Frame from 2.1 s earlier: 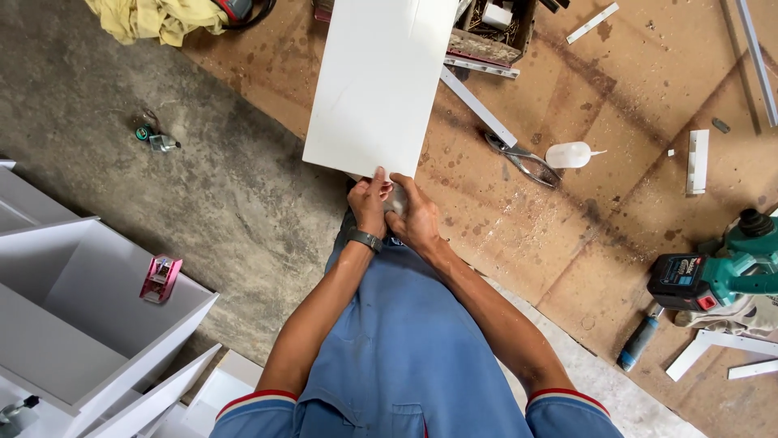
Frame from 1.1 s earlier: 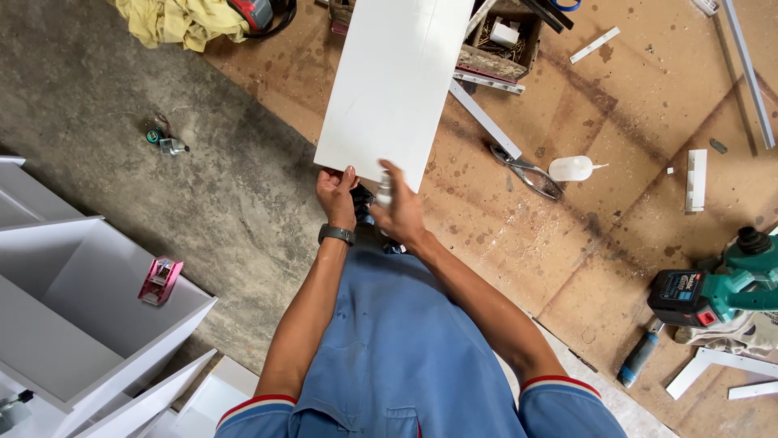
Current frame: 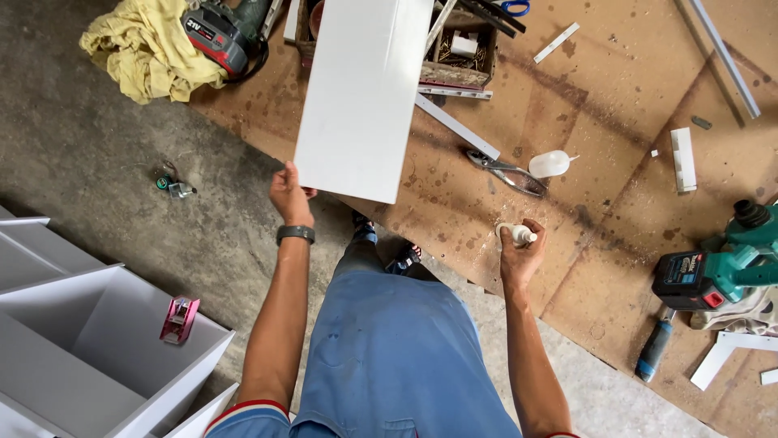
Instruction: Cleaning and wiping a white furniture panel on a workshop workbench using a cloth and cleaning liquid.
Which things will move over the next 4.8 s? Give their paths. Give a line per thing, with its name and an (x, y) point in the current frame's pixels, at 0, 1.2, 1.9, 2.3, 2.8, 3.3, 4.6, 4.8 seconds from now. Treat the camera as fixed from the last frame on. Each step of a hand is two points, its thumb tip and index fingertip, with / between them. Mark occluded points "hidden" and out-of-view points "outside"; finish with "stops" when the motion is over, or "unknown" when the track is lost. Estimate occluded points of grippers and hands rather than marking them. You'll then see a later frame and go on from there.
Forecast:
long white glossy panel: (361, 85) (349, 83) (339, 53) (338, 53) (351, 51) (358, 59) (346, 64) (352, 57)
small white wiping cloth: (502, 231) (382, 120) (325, 91) (337, 20) (347, 75) (354, 87) (349, 66) (310, 181)
left hand: (292, 162)/(301, 171) (274, 184)/(302, 159) (266, 180)/(296, 156) (269, 175)/(292, 158) (262, 159)/(284, 144) (275, 164)/(293, 150) (277, 175)/(295, 159) (276, 174)/(297, 158)
right hand: (503, 228)/(526, 222) (391, 136)/(386, 114) (320, 136)/(316, 97) (326, 71)/(324, 36) (345, 103)/(338, 71) (347, 74)/(356, 78) (348, 76)/(354, 80) (327, 176)/(313, 167)

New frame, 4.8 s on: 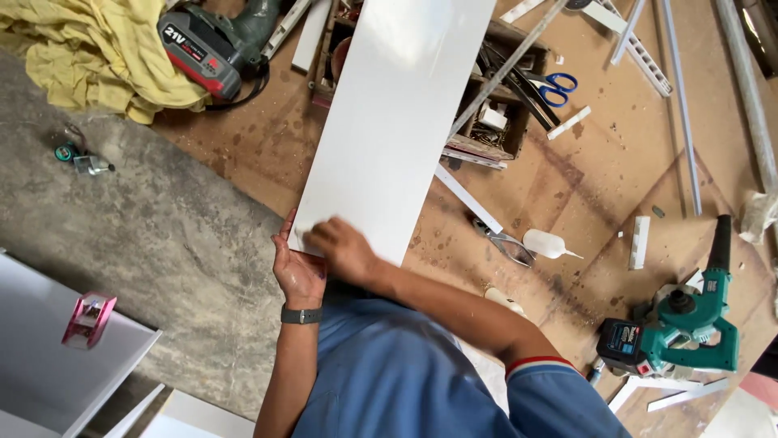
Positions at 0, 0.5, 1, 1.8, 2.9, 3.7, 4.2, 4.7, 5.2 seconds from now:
long white glossy panel: (391, 112) (389, 125) (398, 106) (405, 66) (396, 93) (399, 71) (399, 53) (403, 65) (402, 77)
small white wiping cloth: (304, 236) (305, 166) (355, 89) (342, 30) outside outside (430, 22) (339, 191) (353, 200)
left hand: (270, 233)/(295, 208) (259, 239)/(295, 206) (273, 231)/(292, 206) (263, 212)/(287, 200) (262, 222)/(296, 215) (269, 195)/(291, 198) (264, 188)/(290, 183) (268, 187)/(294, 179) (264, 195)/(293, 184)
right hand: (325, 232)/(312, 222) (322, 210)/(306, 196) (351, 118)/(347, 108) (359, 50)/(357, 17) outside outside (445, 28)/(433, 28) (368, 178)/(353, 160) (381, 194)/(366, 175)

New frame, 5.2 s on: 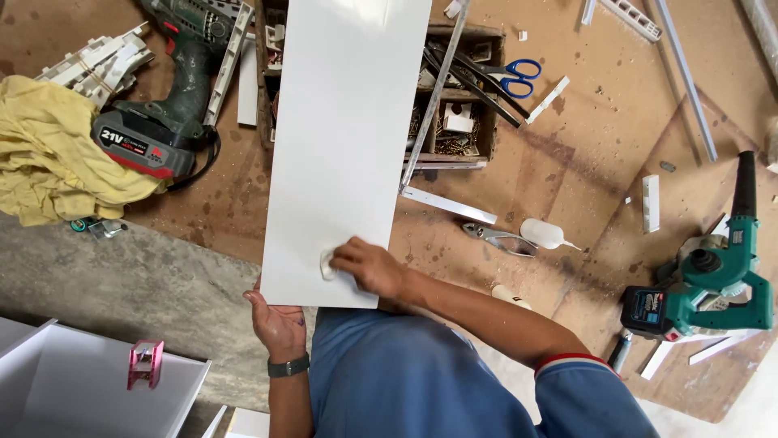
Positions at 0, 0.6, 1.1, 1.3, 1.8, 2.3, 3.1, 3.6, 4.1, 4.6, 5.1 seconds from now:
long white glossy panel: (344, 128) (342, 149) (342, 158) (339, 170) (325, 161) (326, 154) (317, 113) (327, 107) (321, 101) (325, 96) (332, 137)
small white wiping cloth: (328, 263) (280, 279) (284, 284) (362, 106) (339, 302) (369, 195) outside outside outside (322, 206) (320, 204)
left hand: (241, 294)/(268, 265) (244, 299)/(268, 267) (245, 298)/(268, 269) (242, 293)/(266, 265) (230, 280)/(253, 252) (223, 305)/(240, 271) (220, 296)/(209, 272) (223, 285)/(223, 259) (228, 283)/(217, 264) (281, 281)/(268, 264) (274, 136)/(256, 104)
right hand: (355, 246)/(334, 238) (310, 263)/(288, 256) (294, 277)/(283, 271) (361, 142)/(352, 141) (346, 299)/(342, 297) (372, 195)/(369, 193) (340, 14)/outside outside (342, 21)/outside (311, 246)/(311, 202) (306, 237)/(310, 198)

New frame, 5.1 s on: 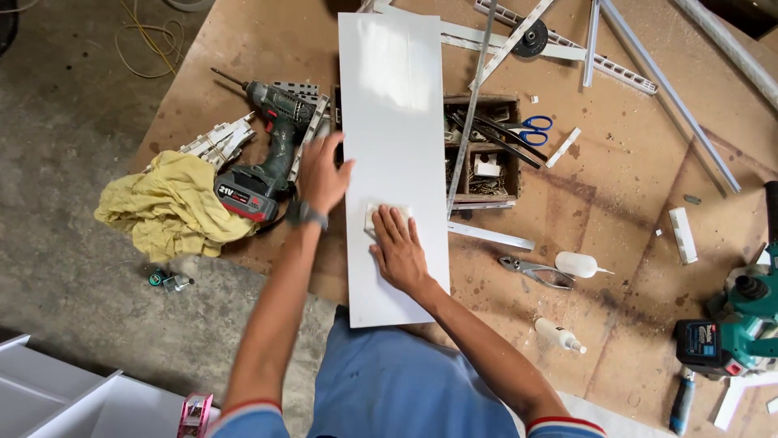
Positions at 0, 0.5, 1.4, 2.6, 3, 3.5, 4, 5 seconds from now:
long white glossy panel: (394, 164) (392, 142) (398, 122) (401, 148) (404, 149) (400, 146) (383, 141) (381, 126)
small white wiping cloth: (384, 219) (388, 194) (387, 193) (393, 203) (396, 203) (425, 157) (417, 130) (358, 51)
left hand: (351, 165)/(340, 142) (362, 113)/(348, 106) (364, 85)/(358, 82) (425, 106)/(428, 107) (427, 110)/(429, 109) (421, 116)/(421, 113) (367, 80)/(326, 40) (336, 60)/(327, 40)
right hand: (373, 248)/(377, 214) (370, 223)/(379, 190) (374, 221)/(379, 187) (382, 232)/(387, 199) (384, 232)/(389, 200) (412, 180)/(416, 153) (397, 150)/(420, 122) (344, 73)/(355, 40)

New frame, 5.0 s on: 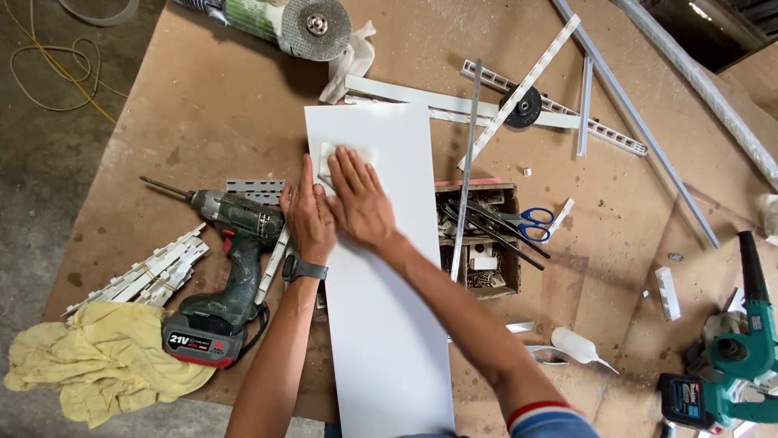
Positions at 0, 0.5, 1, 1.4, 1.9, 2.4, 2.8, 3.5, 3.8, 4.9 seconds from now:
long white glossy panel: (381, 262) (381, 271) (379, 264) (375, 259) (379, 257) (381, 265) (383, 256) (384, 288) (391, 308) (396, 364)
small white wiping cloth: (344, 162) (404, 100) (427, 113) (423, 106) (426, 162) (361, 212) (374, 294) (370, 349) (382, 260) outside
left hand: (320, 184)/(305, 156) (320, 185)/(304, 162) (324, 185)/(309, 161) (321, 184)/(306, 160) (322, 183)/(305, 160) (319, 187)/(308, 162) (321, 186)/(308, 161) outside/(372, 430) outside/(375, 434) outside
right hand: (329, 190)/(340, 148) (383, 132)/(392, 99) (425, 119)/(437, 114) (421, 116)/(428, 110) (422, 175)/(430, 166) (365, 233)/(355, 203) (369, 325)/(364, 290) (373, 383)/(361, 354) (376, 303)/(373, 271) outside

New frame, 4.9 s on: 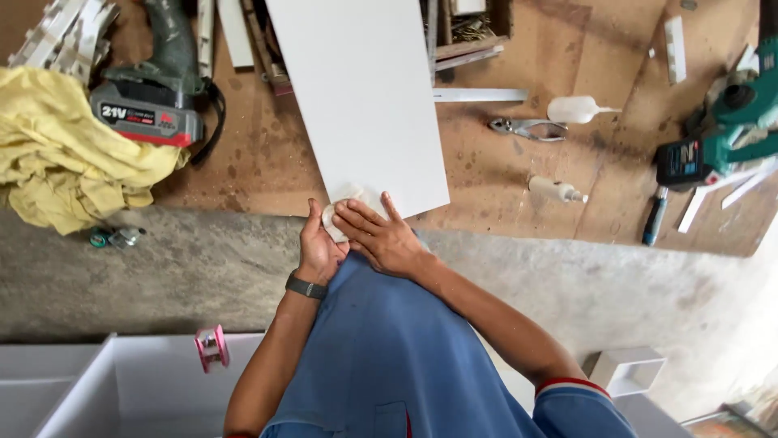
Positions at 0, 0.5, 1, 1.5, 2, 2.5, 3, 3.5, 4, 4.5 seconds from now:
long white glossy panel: (362, 97) (329, 80) (336, 46) (347, 15) (341, 3) (324, 1) (304, 2) (296, 11) (319, 5) (316, 7)
small white wiping cloth: (344, 213) (377, 200) (357, 224) (381, 211) (446, 186) (454, 199) (354, 120) (316, 34) (323, 68) (335, 51)
left hand: (310, 199)/(353, 194) (331, 191)/(353, 191) (344, 184)/(361, 194) (350, 184)/(359, 199) (356, 183)/(355, 189) (338, 197)/(341, 185) (304, 205)/(297, 213) (287, 203)/(266, 211) outside (347, 23)/(330, 14)
right hand: (358, 237)/(343, 203) (379, 225)/(377, 201) (370, 222)/(371, 226) (384, 207)/(380, 214) (432, 190)/(424, 197) (447, 200)/(445, 208) (353, 144)/(360, 98) (310, 46)/(337, 1) (320, 78)/(316, 58) (312, 83)/(326, 49)

